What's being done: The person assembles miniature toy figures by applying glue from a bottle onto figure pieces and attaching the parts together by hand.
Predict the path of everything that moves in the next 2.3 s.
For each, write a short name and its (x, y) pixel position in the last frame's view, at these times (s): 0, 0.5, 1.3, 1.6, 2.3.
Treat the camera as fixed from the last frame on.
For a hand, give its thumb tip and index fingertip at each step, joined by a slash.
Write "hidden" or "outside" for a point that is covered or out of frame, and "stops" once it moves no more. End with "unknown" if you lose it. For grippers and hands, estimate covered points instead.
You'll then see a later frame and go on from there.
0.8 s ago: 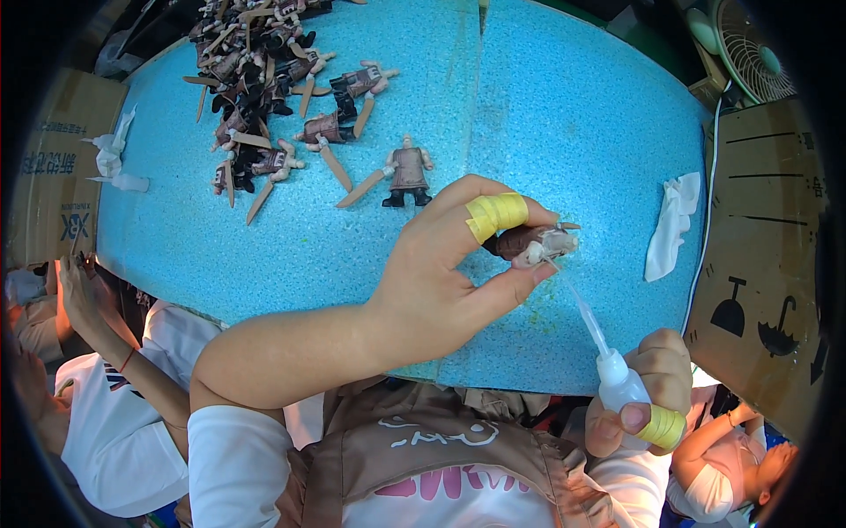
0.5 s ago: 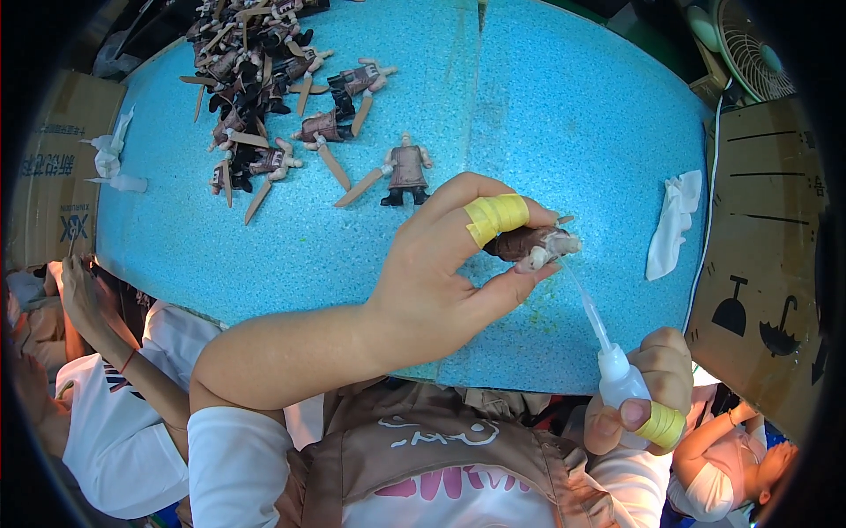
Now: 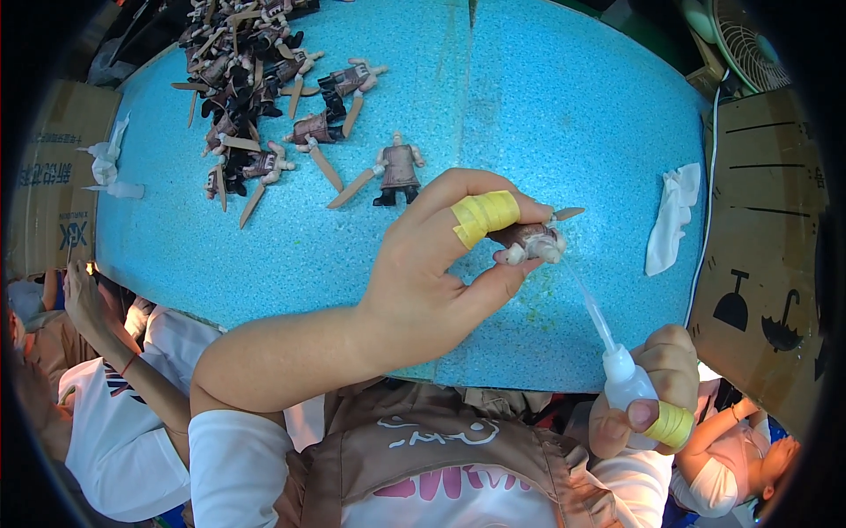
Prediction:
brown toy figure with sword: (526, 240) (518, 232) (490, 217) (451, 191) (479, 229)
white plastic glue bottle: (628, 384) (629, 372) (623, 202) (598, 182) (591, 180)
left hand: (510, 266)/(537, 215) (514, 261)/(532, 208) (500, 254)/(501, 193) (462, 214)/(461, 166) (487, 247)/(492, 203)
right hand: (603, 417)/(626, 405) (601, 399)/(622, 396) (607, 220)/(618, 186) (588, 199)/(622, 165) (725, 326)/(726, 321)

